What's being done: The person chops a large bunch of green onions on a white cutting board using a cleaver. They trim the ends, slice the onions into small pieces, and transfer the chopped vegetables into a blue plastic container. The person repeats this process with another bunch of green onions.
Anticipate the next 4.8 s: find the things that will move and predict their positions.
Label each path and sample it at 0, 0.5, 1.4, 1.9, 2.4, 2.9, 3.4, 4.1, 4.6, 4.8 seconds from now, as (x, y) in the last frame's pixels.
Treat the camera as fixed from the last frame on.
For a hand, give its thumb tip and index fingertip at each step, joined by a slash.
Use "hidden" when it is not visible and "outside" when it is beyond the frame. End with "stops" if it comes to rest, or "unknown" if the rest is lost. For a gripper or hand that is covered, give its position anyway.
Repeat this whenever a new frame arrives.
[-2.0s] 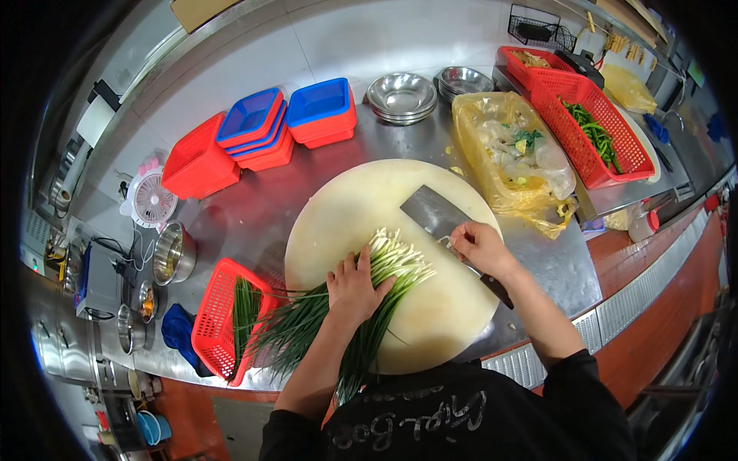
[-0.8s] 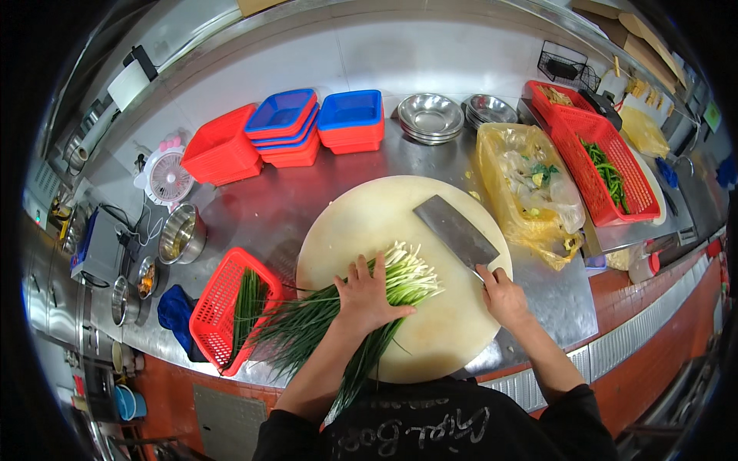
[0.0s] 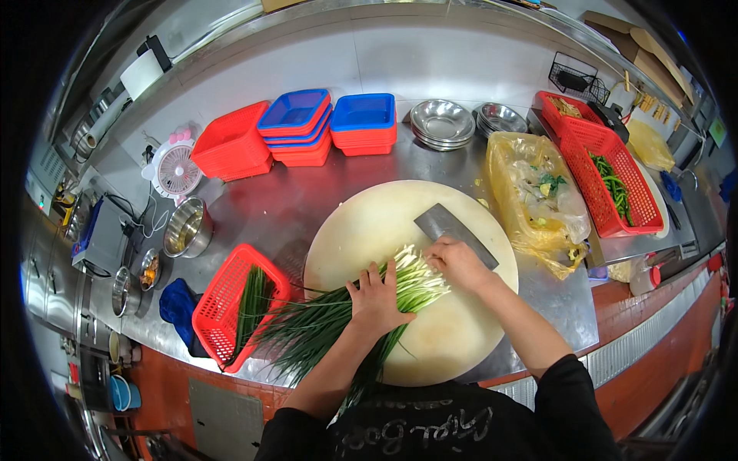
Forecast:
steel cleaver with dark handle: (461, 239) (461, 239) (464, 248) (434, 268) (454, 258) (434, 278) (435, 275) (410, 258) (413, 288) (414, 290)
right hand: (436, 260)/(433, 256) (585, 127)/(577, 126) (493, 311)/(496, 280) (473, 332)/(473, 307) (476, 313)/(481, 295) (483, 346)/(487, 321) (473, 341)/(479, 326) (444, 312)/(450, 299) (471, 356)/(473, 334) (469, 358)/(474, 338)

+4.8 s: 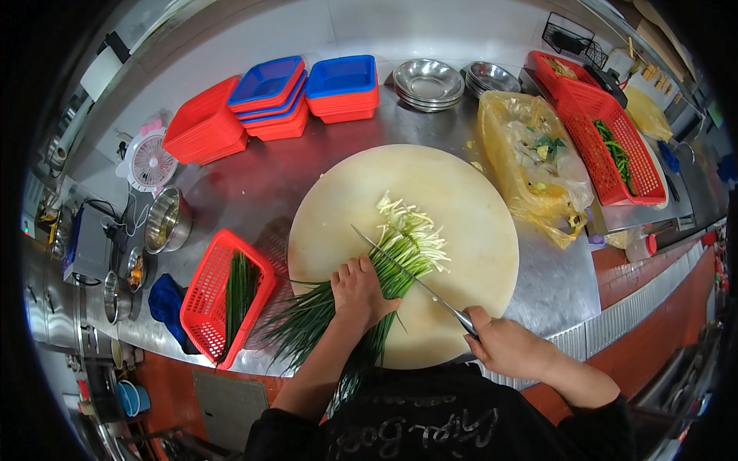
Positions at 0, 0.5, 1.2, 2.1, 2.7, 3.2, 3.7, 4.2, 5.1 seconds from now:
steel cleaver with dark handle: (405, 271) (378, 250) (495, 241) (492, 244) (494, 240) (498, 297) (492, 309) (464, 275) (527, 286)
small blue plastic basket: (341, 76) (341, 76) (341, 76) (350, 42) (466, 88) (458, 163) stops
chopped green onion pieces: (412, 235) (412, 235) (412, 235) (412, 235) (412, 235) (412, 235) (419, 244) (427, 236) (457, 169)
left hand: (395, 302)/(360, 255) (397, 306)/(362, 252) (342, 165)/(321, 132) (325, 44)/(322, 47) (458, 84)/(455, 86) (428, 194)/(439, 183) (411, 276)/(417, 211) (425, 259)/(430, 208) (376, 250)/(373, 235)
right hand: (470, 340)/(474, 318) (424, 306)/(429, 290) (512, 306)/(517, 291) (507, 313)/(516, 297) (504, 307)/(512, 291) (538, 357)/(547, 332) (538, 360)/(546, 346) (488, 327)/(498, 307) (581, 339)/(585, 320)

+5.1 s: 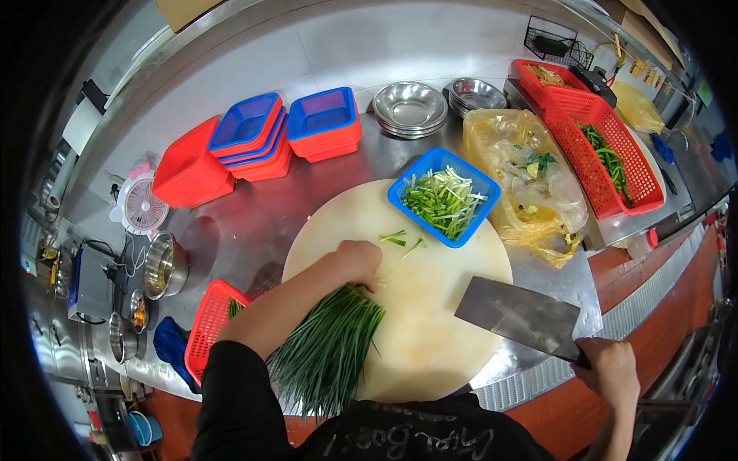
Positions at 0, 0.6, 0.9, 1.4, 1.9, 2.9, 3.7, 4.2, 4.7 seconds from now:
steel cleaver with dark handle: (521, 318) (473, 294) (438, 286) (502, 312) (493, 328) (491, 331) (495, 331) (497, 331) (494, 321)
small blue plastic basket: (444, 197) (444, 197) (444, 197) (444, 197) (444, 197) (444, 197) (449, 195) (328, 169) (251, 231)
chopped green onion pieces: (442, 202) (442, 202) (442, 202) (442, 202) (442, 202) (442, 202) (442, 202) (331, 173) (253, 231)
left hand: (368, 289)/(364, 274) (398, 246)/(399, 231) (408, 255)/(402, 236) (402, 217)/(402, 207) (421, 257)/(423, 255) (402, 256)/(398, 252) (419, 188)/(403, 174) (293, 206)/(302, 208) (252, 249)/(246, 250)
right hand: (578, 367)/(582, 348) (512, 350)/(521, 331) (474, 338)/(483, 321) (555, 369)/(564, 346) (528, 388)/(539, 366) (523, 391)/(534, 371) (524, 389)/(536, 370) (527, 388)/(537, 369) (532, 379)/(539, 359)

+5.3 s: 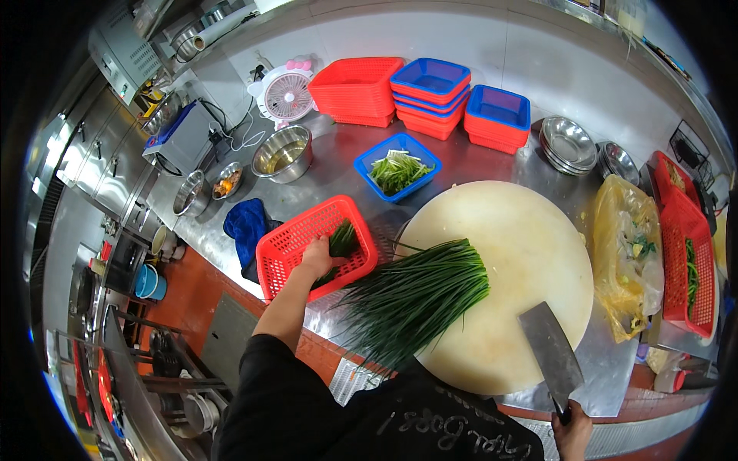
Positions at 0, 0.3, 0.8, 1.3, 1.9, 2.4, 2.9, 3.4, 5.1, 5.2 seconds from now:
steel cleaver with dark handle: (553, 354) (551, 355) (553, 353) (547, 352) (546, 354) (545, 344) (525, 302) (532, 304) (503, 299) (503, 297)
large bunch of green onions: (419, 297) (419, 297) (419, 297) (415, 300) (416, 296) (417, 298) (445, 310) stops
small bunch of dark green onion leaves: (334, 250) (321, 247) (284, 226) (428, 268) hidden hidden hidden hidden hidden hidden
left hand: (344, 265)/(326, 236) (330, 249)/(324, 231) (272, 191)/(285, 169) (431, 277)/(428, 234) (456, 316)/(451, 237) (454, 320)/(454, 247) (482, 336)/(475, 254) (472, 327)/(476, 255) (475, 335)/(472, 271) (475, 336)/(472, 271)
right hand: (555, 417)/(569, 403) (553, 415)/(567, 403) (554, 413)/(567, 401) (551, 416)/(563, 404) (551, 419)/(563, 407) (546, 413)/(557, 400) (530, 365)/(533, 359) (537, 370)/(537, 366) (522, 362)/(528, 354) (521, 362)/(528, 354)

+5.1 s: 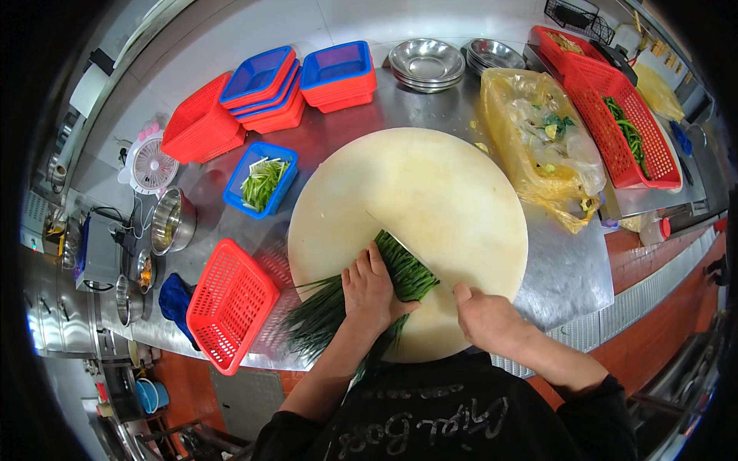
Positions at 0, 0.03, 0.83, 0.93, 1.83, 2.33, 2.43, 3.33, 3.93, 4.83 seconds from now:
steel cleaver with dark handle: (413, 256) (412, 254) (426, 252) (433, 242) (542, 305) (582, 373) (583, 380) (596, 398) (651, 351) (629, 405)
large bunch of green onions: (367, 295) (366, 295) (367, 294) (363, 293) (369, 246) (476, 292) (476, 292) (476, 292) (476, 292) hidden
white plastic basket: hidden hidden hidden hidden hidden hidden hidden (718, 300) (710, 324) (673, 351)
bunch of light green onion stalks: hidden hidden hidden hidden hidden hidden hidden (715, 310) (708, 332) (675, 360)
left hand: (410, 301)/(368, 243) (410, 302)/(368, 244) (407, 300)/(373, 247) (401, 296)/(370, 243) (359, 248)/(342, 184) (577, 313)/(589, 271) (622, 333)/(631, 298) (634, 256)/(627, 236) (645, 281)/(638, 271) (643, 366)/(663, 349)
right hand: (468, 309)/(470, 298) (467, 309)/(470, 298) (485, 320)/(493, 302) (486, 311)/(494, 293) (538, 384)/(552, 368) (569, 413)/(577, 408) (567, 421)/(576, 417) (588, 417)/(592, 412) (655, 359)/(646, 354) (640, 389)/(636, 388)

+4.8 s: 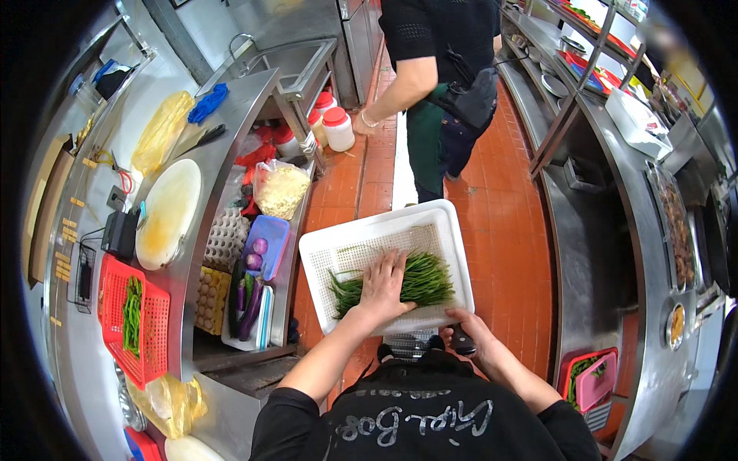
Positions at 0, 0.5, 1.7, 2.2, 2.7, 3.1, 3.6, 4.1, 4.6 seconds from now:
steel cleaver with dark handle: (461, 339) (451, 344) (466, 332) (463, 327) (454, 329) (478, 316) (533, 329) (539, 360) (539, 358)
white plastic basket: (386, 269) (377, 277) (410, 255) (413, 249) (409, 242) (450, 235) (555, 272) (574, 327) (575, 325)
bunch of light green onion stalks: (392, 286) (384, 303) (326, 249) (362, 220) (391, 252) (356, 184) (316, 209) (370, 183) (387, 188)
left hand: (411, 302)/(402, 254) (403, 321)/(400, 292) (318, 240)/(326, 212) (381, 227)/(374, 208) (397, 252)/(400, 248) (349, 167)/(342, 160) (278, 195)/(286, 193) (329, 163)/(335, 165) (341, 163)/(345, 164)
right hand: (449, 309)/(443, 316) (437, 316)/(432, 323) (458, 301)/(449, 308) (455, 298)/(447, 305) (446, 299)/(439, 304) (480, 290)/(472, 295) (544, 319)/(535, 322) (551, 356)/(545, 355) (550, 353)/(546, 352)

